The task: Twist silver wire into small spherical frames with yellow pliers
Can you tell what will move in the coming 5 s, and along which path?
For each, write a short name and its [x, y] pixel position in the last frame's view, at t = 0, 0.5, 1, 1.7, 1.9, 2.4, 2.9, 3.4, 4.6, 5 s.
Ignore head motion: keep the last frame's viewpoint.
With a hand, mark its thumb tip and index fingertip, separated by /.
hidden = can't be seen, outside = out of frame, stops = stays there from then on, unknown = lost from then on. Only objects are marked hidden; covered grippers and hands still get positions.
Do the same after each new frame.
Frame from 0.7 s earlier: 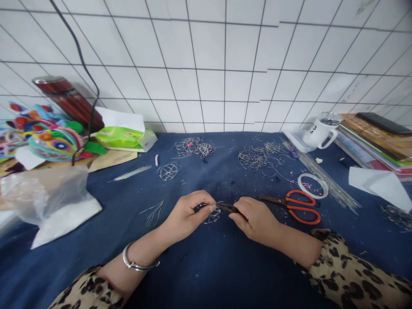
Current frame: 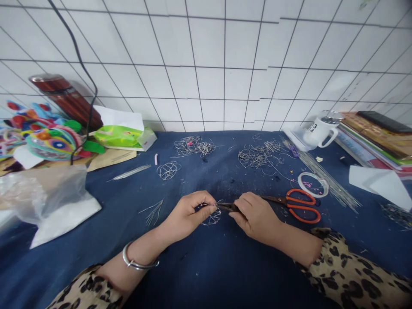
yellow-handled pliers: [232, 208] [231, 208] [231, 209] [233, 207] [233, 204] [235, 209] [237, 204] [237, 201] stops
silver wire sphere frame: [211, 215] [210, 216] [209, 217] [211, 213] [211, 210] [219, 216] [221, 217] [223, 216] [227, 215] [227, 217]
left hand: [215, 206]/[215, 211] [215, 207]/[214, 212] [215, 207]/[213, 213] [217, 205]/[216, 208] [215, 202]/[215, 202] [225, 206]/[225, 208] [224, 208]/[224, 208] [223, 208]/[223, 206] [225, 207]/[225, 208] [226, 211]/[228, 207]

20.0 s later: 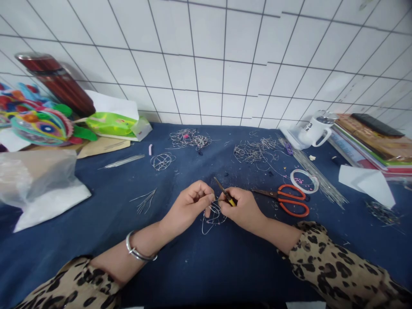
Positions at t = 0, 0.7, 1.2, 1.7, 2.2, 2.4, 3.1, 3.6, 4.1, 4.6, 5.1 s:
left hand: [214, 195]/[212, 198] [214, 197]/[213, 199] [216, 198]/[213, 198] [215, 197]/[214, 199] [216, 196]/[214, 199] [215, 195]/[213, 198] [215, 195]/[214, 197] [215, 195]/[214, 198] [215, 195]/[213, 199] [214, 201]/[210, 203] [214, 204]/[212, 206]

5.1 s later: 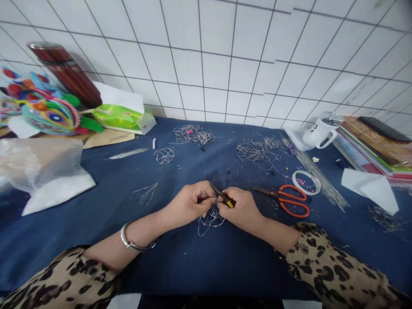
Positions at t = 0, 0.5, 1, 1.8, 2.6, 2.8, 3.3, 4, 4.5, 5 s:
yellow-handled pliers: [225, 199] [228, 195] [229, 191] [232, 186] [234, 185] [234, 185] [234, 185] [242, 179] [232, 187] [233, 186]
silver wire sphere frame: [212, 215] [214, 213] [214, 212] [220, 207] stops
left hand: [215, 200]/[213, 201] [216, 195]/[213, 197] [216, 194]/[215, 196] [219, 195]/[220, 191] [220, 202]/[225, 199] [222, 198]/[225, 199] [223, 197]/[223, 201] [220, 195]/[219, 198] [221, 200]/[221, 205] [220, 199]/[220, 204]
right hand: [222, 203]/[220, 202] [224, 200]/[222, 202] [221, 200]/[221, 198] [223, 194]/[224, 194] [225, 193]/[225, 191] [225, 193]/[225, 192] [224, 193]/[225, 192] [232, 181]/[231, 186] [222, 194]/[223, 197] [223, 193]/[223, 196]

